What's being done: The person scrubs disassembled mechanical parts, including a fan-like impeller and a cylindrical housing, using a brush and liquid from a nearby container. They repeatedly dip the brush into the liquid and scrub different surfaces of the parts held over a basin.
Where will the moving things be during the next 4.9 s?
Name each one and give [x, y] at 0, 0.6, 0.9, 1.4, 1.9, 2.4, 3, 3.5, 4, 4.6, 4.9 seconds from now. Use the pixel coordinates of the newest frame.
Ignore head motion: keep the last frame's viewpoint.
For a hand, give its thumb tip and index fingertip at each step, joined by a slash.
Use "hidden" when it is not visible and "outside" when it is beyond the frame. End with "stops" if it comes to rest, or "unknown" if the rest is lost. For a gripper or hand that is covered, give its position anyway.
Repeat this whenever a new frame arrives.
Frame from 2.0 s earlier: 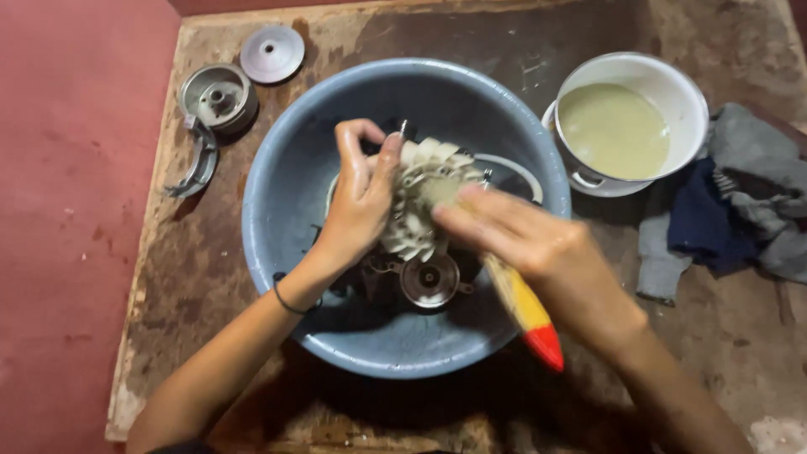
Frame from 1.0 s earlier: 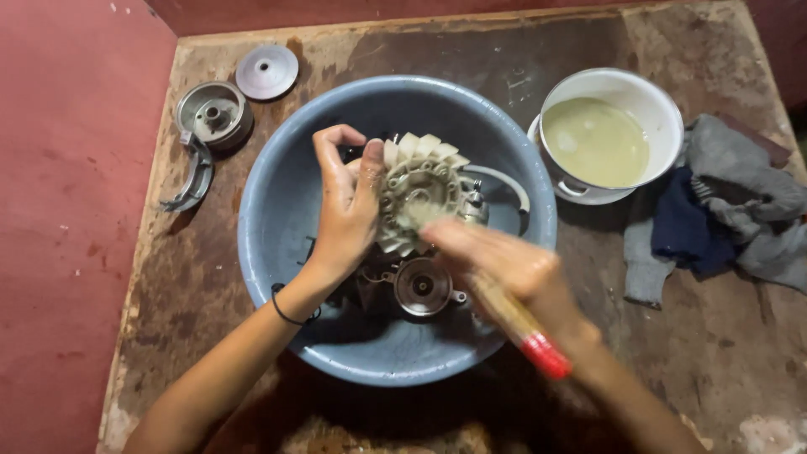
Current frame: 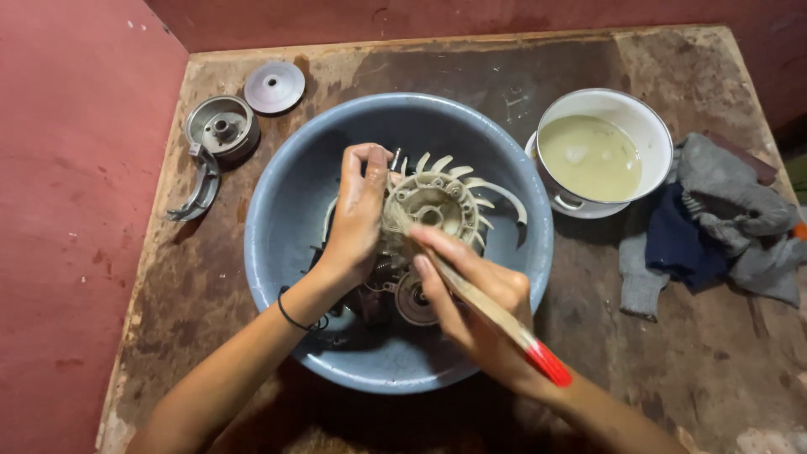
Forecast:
cream plastic fan impeller: [430, 212] [428, 206] [424, 199] [429, 181] [424, 195] [422, 197] [432, 203] [426, 205] [422, 190] [419, 219] [413, 212]
wooden paintbrush with red tip: [469, 293] [540, 264] [562, 275] [568, 260] [608, 245] [589, 230] [599, 218] [592, 231] [552, 243] [595, 238] [609, 230]
left hand: [377, 154]/[389, 158] [370, 150]/[389, 150] [354, 146]/[374, 147] [427, 214]/[399, 148] [404, 223]/[422, 164] [406, 218]/[429, 177] [410, 227]/[430, 184] [403, 225]/[414, 182] [403, 219]/[405, 175] [418, 229]/[438, 194] [421, 229]/[435, 175]
right hand: [428, 257]/[425, 222] [480, 227]/[488, 184] [497, 242]/[499, 205] [500, 229]/[500, 194] [550, 208]/[563, 170] [510, 211]/[505, 184] [523, 233]/[505, 212] [509, 225]/[499, 194] [487, 250]/[476, 224] [516, 227]/[510, 196] [532, 209]/[531, 171]

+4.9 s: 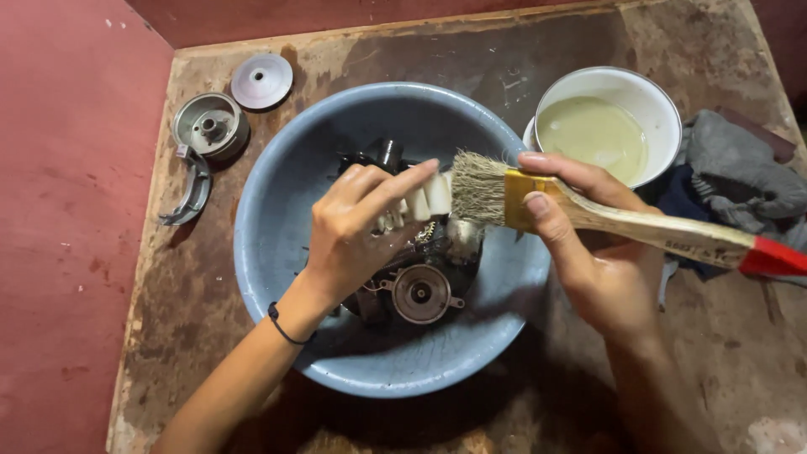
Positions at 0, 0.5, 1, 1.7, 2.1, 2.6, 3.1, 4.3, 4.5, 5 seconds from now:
cream plastic fan impeller: [410, 204] [416, 218] [414, 227] [416, 233] [402, 212] [410, 222] [416, 224] [391, 198] [380, 196] [385, 206]
wooden paintbrush with red tip: [618, 221] [616, 208] [574, 220] [581, 219] [572, 271] [604, 247] [595, 213] [535, 245] [588, 218] [560, 238]
left hand: [419, 221]/[431, 165] [427, 235]/[393, 185] [416, 239]/[395, 201] [422, 240]/[412, 203] [403, 223]/[395, 196] [406, 211]/[386, 180] [400, 222]/[393, 199] [384, 196]/[349, 185] [362, 184]/[345, 176] [369, 191]/[366, 182]
right hand: [534, 199]/[533, 158] [543, 186]/[544, 148] [496, 231]/[482, 213] [498, 211]/[491, 181] [483, 240]/[476, 200] [517, 225]/[513, 190] [516, 230]/[498, 207] [459, 251]/[448, 222] [499, 204]/[495, 172] [489, 211]/[490, 174]

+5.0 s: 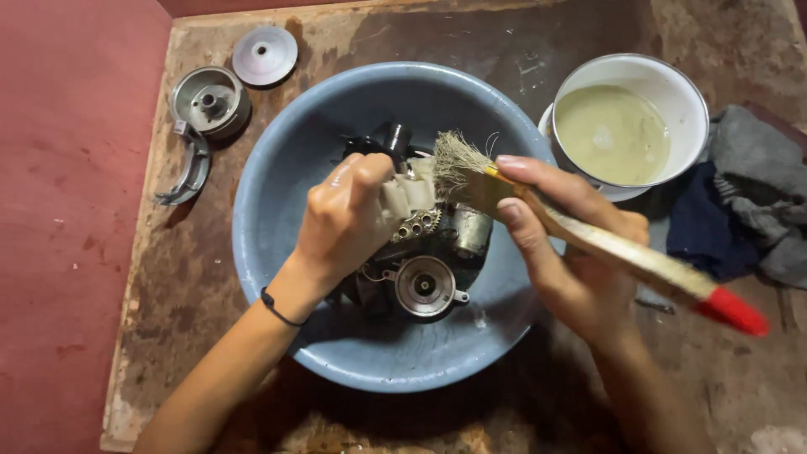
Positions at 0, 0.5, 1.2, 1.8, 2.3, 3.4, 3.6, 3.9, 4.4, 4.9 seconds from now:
cream plastic fan impeller: [397, 193] [402, 191] [394, 173] [408, 196] [406, 192] [404, 201] [407, 191] [416, 189] [413, 171] [406, 166]
wooden paintbrush with red tip: [586, 236] [615, 209] [570, 227] [569, 215] [614, 211] [589, 241] [533, 253] [542, 246] [495, 224] [616, 194]
left hand: [380, 177]/[379, 167] [385, 181]/[381, 173] [391, 176]/[342, 161] [382, 189]/[381, 178] [393, 189]/[380, 175] [383, 186]/[383, 178] [376, 178]/[378, 174] [396, 180]/[391, 177] [419, 203]/[419, 195] [417, 184]/[383, 135]
right hand: [510, 203]/[514, 164] [549, 176]/[554, 148] [494, 231]/[479, 207] [494, 190]/[493, 154] [531, 181]/[534, 141] [499, 206]/[500, 165] [462, 236]/[454, 202] [472, 248]/[460, 205] [444, 223]/[445, 201] [528, 189]/[522, 174]

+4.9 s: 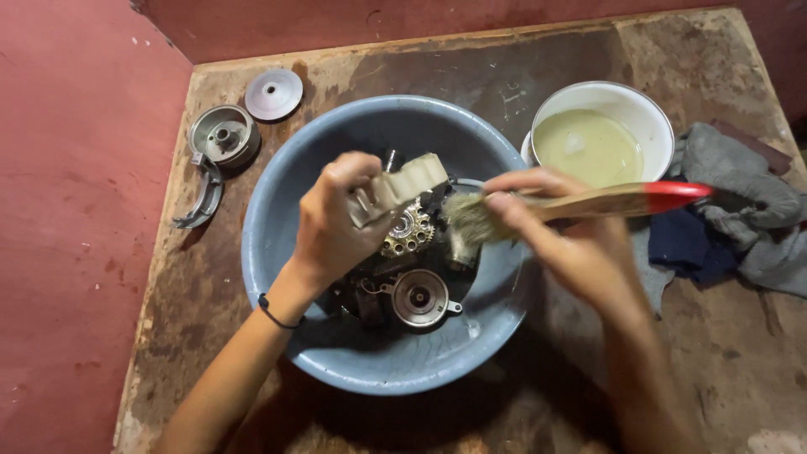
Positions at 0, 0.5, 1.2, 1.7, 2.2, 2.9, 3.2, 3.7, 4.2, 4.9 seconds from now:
cream plastic fan impeller: [391, 189] [409, 185] [391, 154] [418, 189] [419, 194] [418, 215] [413, 197] [343, 128] [318, 107] [385, 206]
wooden paintbrush with red tip: [574, 206] [504, 212] [576, 194] [600, 202] [565, 218] [548, 242] [550, 252] [608, 227] [616, 233] [561, 214]
left hand: [403, 205]/[368, 163] [419, 211]/[410, 108] [381, 175]/[379, 117] [431, 207]/[448, 150] [414, 191]/[401, 159] [429, 224]/[425, 168] [411, 216]/[393, 158] [321, 130]/[287, 91] [270, 109]/[258, 62] [378, 232]/[393, 180]
right hand: [497, 205]/[493, 192] [469, 239]/[463, 192] [523, 197]/[502, 185] [556, 170]/[549, 144] [507, 202]/[492, 182] [487, 212]/[481, 181] [481, 230]/[469, 205] [559, 199]/[546, 174] [557, 210]/[549, 185] [492, 191]/[475, 165]

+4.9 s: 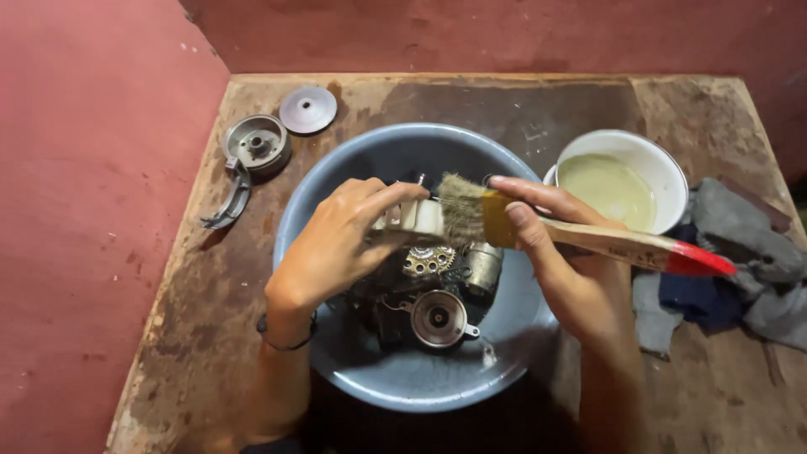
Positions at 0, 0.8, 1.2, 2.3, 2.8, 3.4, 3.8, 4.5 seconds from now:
cream plastic fan impeller: [410, 218] [402, 219] [393, 224] [424, 239] [433, 213] [384, 182] [386, 185] [388, 194]
wooden paintbrush with red tip: [577, 236] [549, 230] [572, 248] [472, 255] [534, 225] [546, 248] [538, 338] [576, 270]
left hand: [400, 243]/[421, 194] [394, 237]/[420, 171] [395, 231]/[411, 165] [411, 247]/[431, 195] [399, 239]/[411, 193] [384, 206]/[397, 182] [357, 212]/[326, 155] [378, 207]/[365, 155]
right hand: [516, 210]/[500, 186] [494, 204]/[481, 184] [507, 220]/[497, 192] [445, 266]/[443, 203] [488, 242]/[481, 174] [493, 212]/[486, 190] [537, 279]/[530, 250] [495, 231]/[489, 206]

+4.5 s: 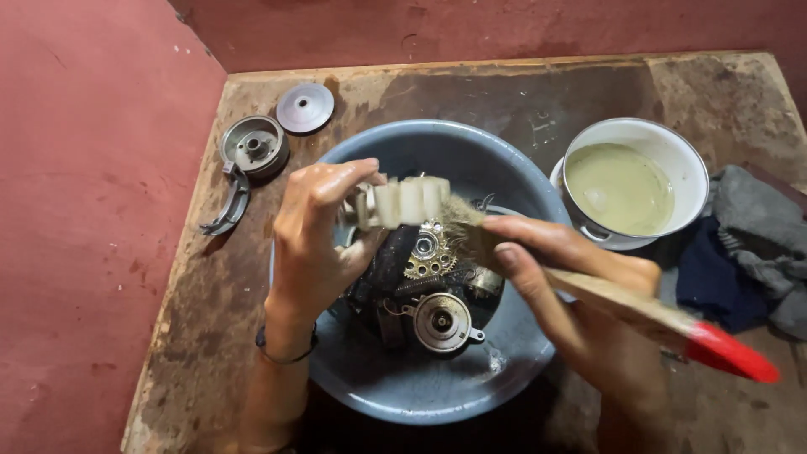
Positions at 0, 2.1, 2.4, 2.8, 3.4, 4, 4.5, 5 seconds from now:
cream plastic fan impeller: [391, 204] [285, 58] [354, 140] [419, 225] [421, 229] [428, 229] [426, 230] [431, 234]
wooden paintbrush with red tip: [599, 294] outside [638, 181] [672, 194] [512, 320] [459, 356] [466, 358] [497, 325]
left hand: [383, 217]/[364, 166] [285, 55]/[254, 22] [324, 120]/[301, 108] [382, 200]/[371, 197] [393, 193]/[379, 197] [377, 183]/[387, 201] [374, 181]/[389, 200] [382, 190]/[395, 207]
right hand: [507, 247]/[501, 219] outside [610, 177]/[612, 162] [623, 189]/[618, 166] [457, 316]/[436, 277] [446, 302]/[414, 277] [438, 339]/[419, 308] [461, 312]/[429, 280]

